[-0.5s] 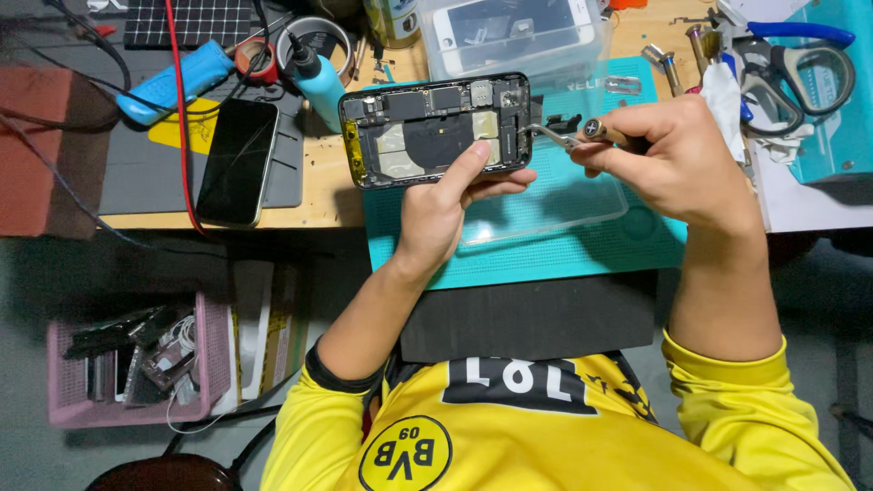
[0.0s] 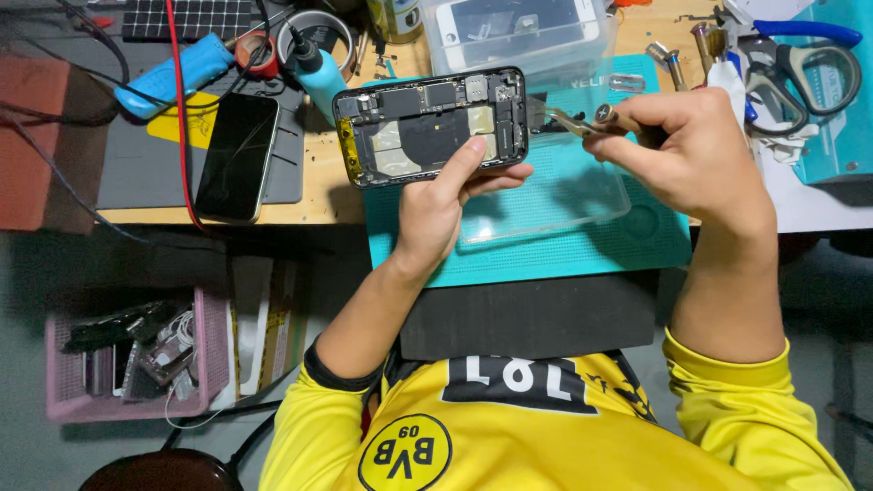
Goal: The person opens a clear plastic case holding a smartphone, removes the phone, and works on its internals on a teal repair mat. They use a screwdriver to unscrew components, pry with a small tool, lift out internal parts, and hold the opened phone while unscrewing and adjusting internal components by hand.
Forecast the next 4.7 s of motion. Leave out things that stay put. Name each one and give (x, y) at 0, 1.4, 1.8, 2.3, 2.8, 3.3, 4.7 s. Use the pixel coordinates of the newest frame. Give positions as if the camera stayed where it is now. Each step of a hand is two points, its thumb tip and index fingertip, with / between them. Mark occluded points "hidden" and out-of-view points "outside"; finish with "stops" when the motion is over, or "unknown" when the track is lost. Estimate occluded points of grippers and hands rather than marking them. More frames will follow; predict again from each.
opened smartphone with exposed internals: (431, 125) (415, 132) (413, 134) (422, 145) (414, 142) (412, 138) (449, 116)
metal precision screwdriver: (614, 123) (585, 144) (576, 149) (543, 138) (539, 145) (537, 147) (564, 111)
metal tweezers: (576, 125) (563, 170) stops
left hand: (474, 144)/(507, 141) (466, 140)/(497, 133) (465, 143)/(496, 132) (469, 144)/(489, 129) (464, 142)/(485, 126) (462, 142)/(484, 126) (491, 135)/(520, 127)
right hand: (599, 150)/(601, 137) (561, 145)/(580, 133) (551, 150)/(569, 137) (534, 144)/(548, 135) (539, 154)/(548, 137) (538, 157)/(545, 141) (538, 135)/(581, 47)

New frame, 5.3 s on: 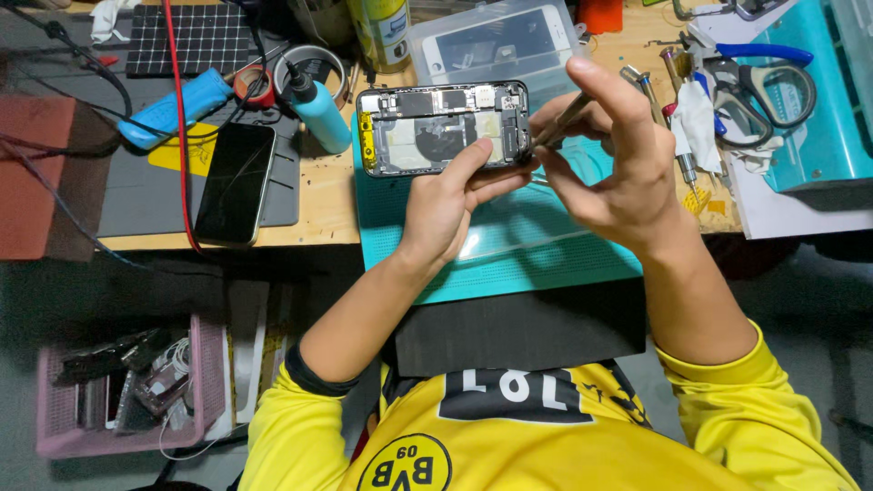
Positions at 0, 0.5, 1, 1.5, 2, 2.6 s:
opened smartphone with exposed internals: (443, 128) (444, 128) (439, 127) (450, 137) (458, 142) (429, 147)
metal precision screwdriver: (562, 120) (564, 118) (581, 107) (600, 57) (619, 50) (517, 129)
left hand: (483, 145)/(506, 132) (482, 144)/(505, 129) (475, 143)/(505, 129) (487, 156)/(516, 150) (494, 166)/(519, 158) (484, 156)/(492, 144)
right hand: (535, 146)/(584, 63) (533, 153)/(588, 61) (549, 138)/(628, 46) (571, 80)/(578, 62) (590, 73)/(593, 62) (517, 135)/(529, 132)

